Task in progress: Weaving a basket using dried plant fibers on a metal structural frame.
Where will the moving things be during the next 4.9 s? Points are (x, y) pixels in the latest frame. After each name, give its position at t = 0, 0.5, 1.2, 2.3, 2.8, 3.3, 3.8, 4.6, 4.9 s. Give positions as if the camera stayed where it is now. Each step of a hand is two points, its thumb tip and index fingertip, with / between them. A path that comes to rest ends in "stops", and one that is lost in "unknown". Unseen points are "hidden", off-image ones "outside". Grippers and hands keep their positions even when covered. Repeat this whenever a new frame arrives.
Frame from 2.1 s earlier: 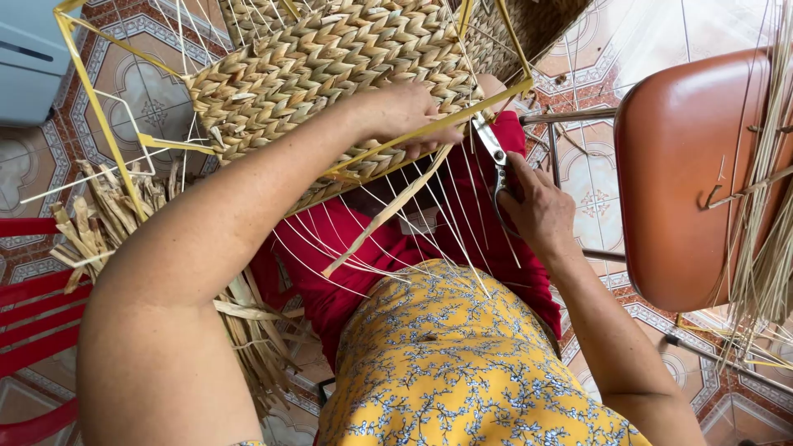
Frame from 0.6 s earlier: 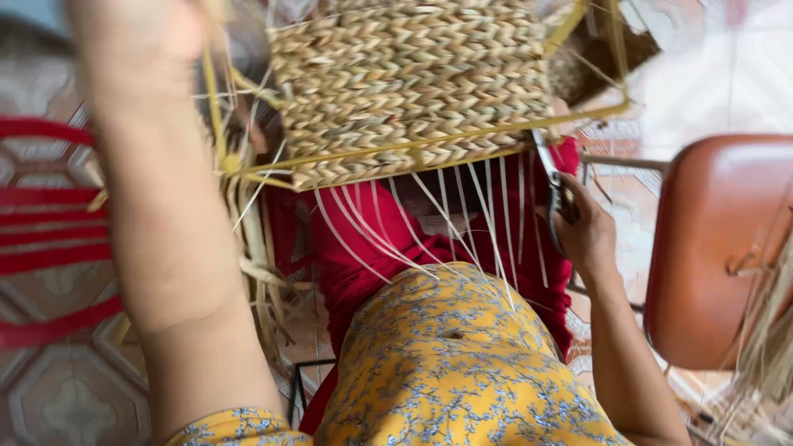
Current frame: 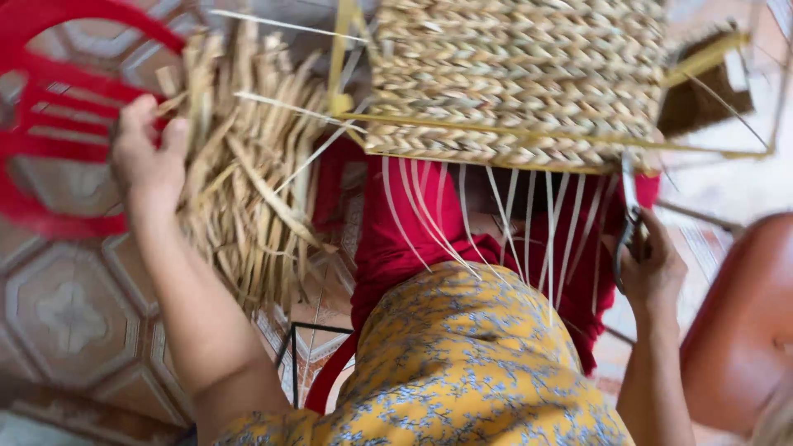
woven basket on yellow metal frame: (514, 77) (514, 77) (506, 87) (509, 69) (560, 37) (550, 87) (525, 177) (511, 174) (517, 183)
black-handled scissors: (631, 217) (645, 230) (620, 214) (666, 221) (771, 228) (735, 287) (705, 337) (647, 369) (604, 395)
left hand: (180, 118)/(178, 114) (534, 242)/(562, 229) (609, 159)/(597, 150) (343, 46)/outside (287, 84)/outside outside (337, 183)/(346, 108) (634, 216)/(645, 214) (640, 236)/(642, 228)
right hand: (610, 241)/(643, 217) (623, 262)/(658, 224) (610, 252)/(636, 207) (648, 251)/(737, 209) (732, 245)/outside unknown

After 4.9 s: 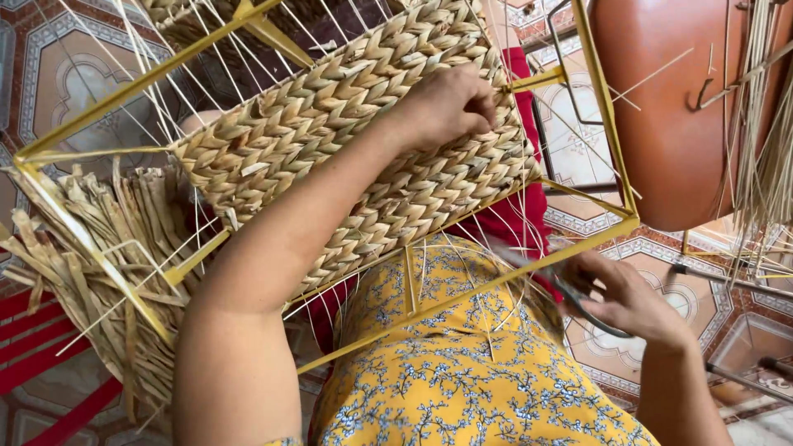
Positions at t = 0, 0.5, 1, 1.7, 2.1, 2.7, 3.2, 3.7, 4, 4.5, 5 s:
black-handled scissors: (555, 280) (592, 262) (507, 178) (532, 220) (534, 220) (519, 213) (491, 193) (456, 183) (477, 168) (482, 145) (464, 133)
left hand: (485, 129)/(482, 122) (481, 129)/(479, 120) (482, 130)/(483, 122) (468, 150)/(464, 151) (468, 158)/(471, 152) (474, 167)/(469, 149) (422, 124)/(421, 114) (416, 137)/(417, 126) (373, 57)/(375, 54) (455, 56)/(439, 47) (435, 53)/(432, 52)
right hand: (572, 300)/(568, 262) (596, 289)/(597, 251) (512, 219)/(522, 176) (550, 248)/(542, 213) (556, 255)/(545, 214) (527, 251)/(530, 207) (508, 237)/(502, 185) (476, 224)/(464, 175) (482, 219)/(483, 165) (468, 193)/(497, 141) (466, 180)/(477, 123)

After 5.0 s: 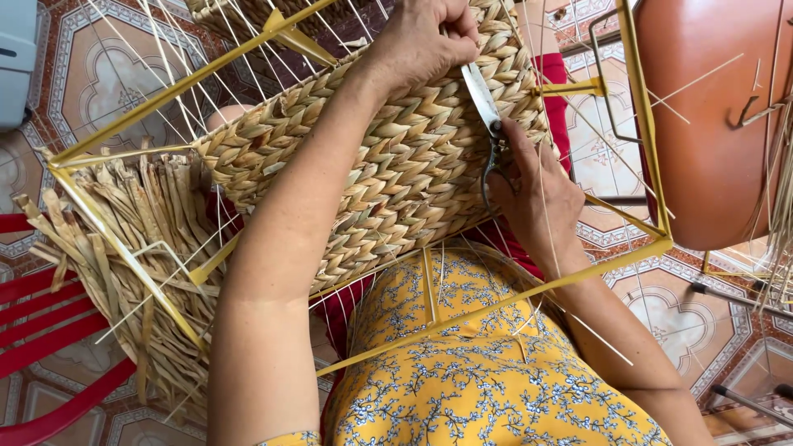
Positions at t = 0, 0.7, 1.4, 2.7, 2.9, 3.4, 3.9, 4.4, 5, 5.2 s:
black-handled scissors: (496, 130) (520, 170) (528, 156) (480, 140) (479, 137) (473, 121) (467, 131) (444, 116) (450, 118) (452, 127)
left hand: (472, 47)/(468, 45) (476, 33)/(473, 33) (505, 58)/(497, 64) (385, 34)/(394, 13) (412, 51)/(410, 45) (435, 48)/(427, 48) (387, 35)/(388, 21) (360, 72)/(362, 50) (292, 71)/(316, 49) outside
right hand: (493, 179)/(511, 121) (502, 216)/(532, 165) (522, 198)/(535, 158) (478, 192)/(491, 136) (477, 187)/(490, 129) (476, 173)/(487, 115) (480, 177)/(482, 122) (462, 167)/(455, 109) (468, 164)/(459, 111) (470, 170)/(456, 117)

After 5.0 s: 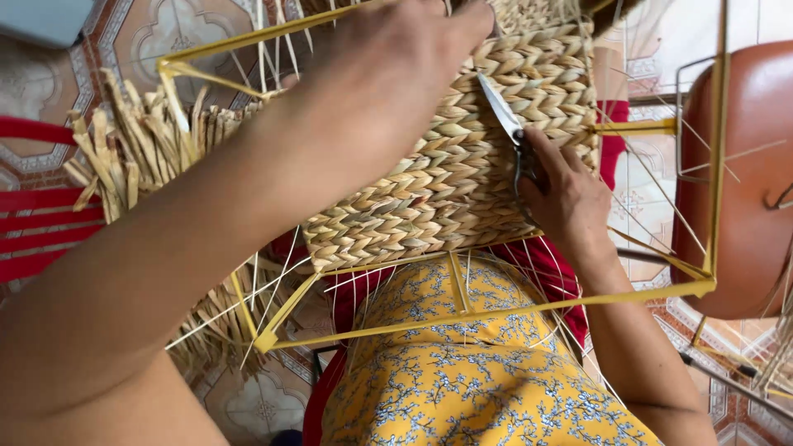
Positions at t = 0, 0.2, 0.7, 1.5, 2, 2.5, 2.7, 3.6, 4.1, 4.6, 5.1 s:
woven basket on yellow metal frame: (440, 149) (440, 149) (440, 149) (440, 151) (434, 153) (438, 152) (436, 150) (435, 150) (418, 149) (420, 145) (410, 148)
black-handled scissors: (518, 136) (518, 145) (415, 136) (404, 133) (378, 125) (386, 126) (379, 120) (402, 167) (399, 163) (374, 193) (351, 206)
left hand: (427, 51)/(459, 36) (157, 108)/(151, 61) (150, 190)/(128, 162) (342, 87)/(336, 85) (337, 82)/(328, 83) (337, 75)/(329, 77) (336, 74)/(318, 67) (324, 145)/(308, 142) (292, 125)/(279, 126) (300, 180)/(292, 177) (286, 168)/(277, 163)
right hand: (522, 184)/(530, 132) (523, 189)/(527, 136) (439, 181)/(424, 126) (428, 178)/(408, 120) (403, 175)/(387, 111) (408, 174)/(393, 112) (399, 171)/(385, 108) (436, 206)/(406, 155) (428, 201)/(402, 152) (410, 223)/(369, 177) (392, 231)/(349, 189)

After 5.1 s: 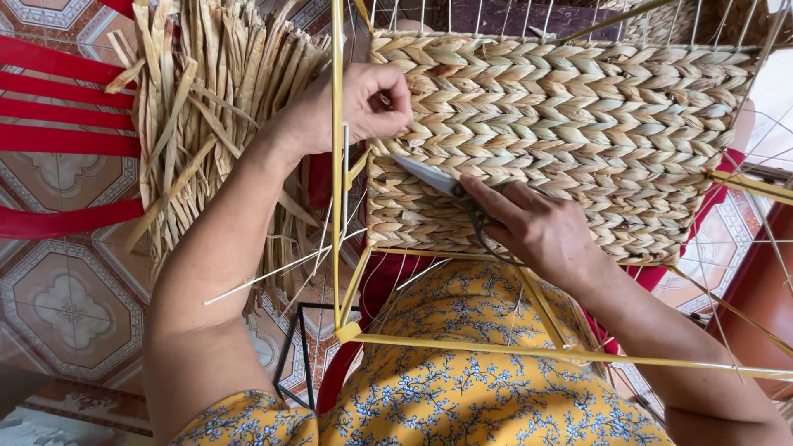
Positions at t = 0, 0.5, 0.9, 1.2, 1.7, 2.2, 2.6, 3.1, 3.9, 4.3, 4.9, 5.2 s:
black-handled scissors: (458, 190) (480, 186) (477, 184) (475, 182) (477, 186) (472, 185) (499, 206) (473, 207) (468, 209) (456, 207) (498, 212) (515, 231)
left hand: (409, 128)/(400, 119) (404, 139)/(398, 133) (410, 132)/(401, 131) (412, 131)/(404, 129) (416, 133)/(407, 132) (416, 135)/(407, 132) (378, 117)/(371, 119) (392, 182)/(382, 174) (388, 176)/(380, 174) (383, 172)/(375, 172) (394, 171)/(381, 167) (405, 214)/(401, 191)
right hand: (487, 228)/(468, 173) (501, 229)/(485, 174) (493, 227)/(483, 171) (489, 224)/(479, 169) (492, 227)/(482, 175) (486, 231)/(480, 174) (523, 242)/(506, 191) (504, 243)/(478, 195) (493, 251)/(468, 200) (479, 246)/(461, 196) (520, 251)/(500, 202) (545, 263)/(520, 212)

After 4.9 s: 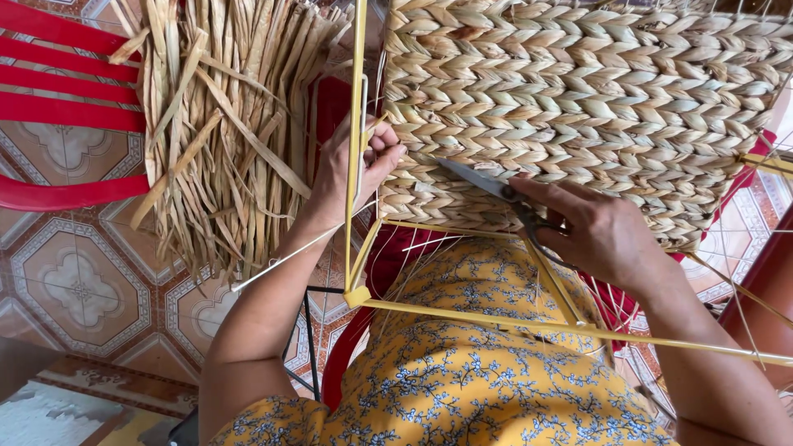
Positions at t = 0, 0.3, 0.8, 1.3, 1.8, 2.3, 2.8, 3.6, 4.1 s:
woven basket on yellow metal frame: (565, 124) (570, 122) (576, 126) (576, 129) (576, 133) (579, 145) (571, 140) (577, 144) (571, 140)
black-handled scissors: (509, 193) (527, 212) (526, 213) (551, 212) (573, 215) (565, 211) (593, 211) (589, 201) (593, 251)
left hand: (403, 152)/(389, 147) (414, 196)/(411, 171) (426, 183)/(419, 179) (469, 185)/(460, 180) (464, 162)/(456, 156) (516, 187)/(510, 176) (499, 176)/(497, 163) (457, 169)/(450, 164) (476, 192)/(481, 195)
right hand: (532, 233)/(511, 182) (557, 245)/(532, 193) (557, 248)/(529, 197) (578, 243)/(559, 196) (583, 252)/(577, 207) (581, 250)/(579, 197) (604, 251)/(609, 198) (596, 241)/(596, 192) (619, 290)/(605, 239)

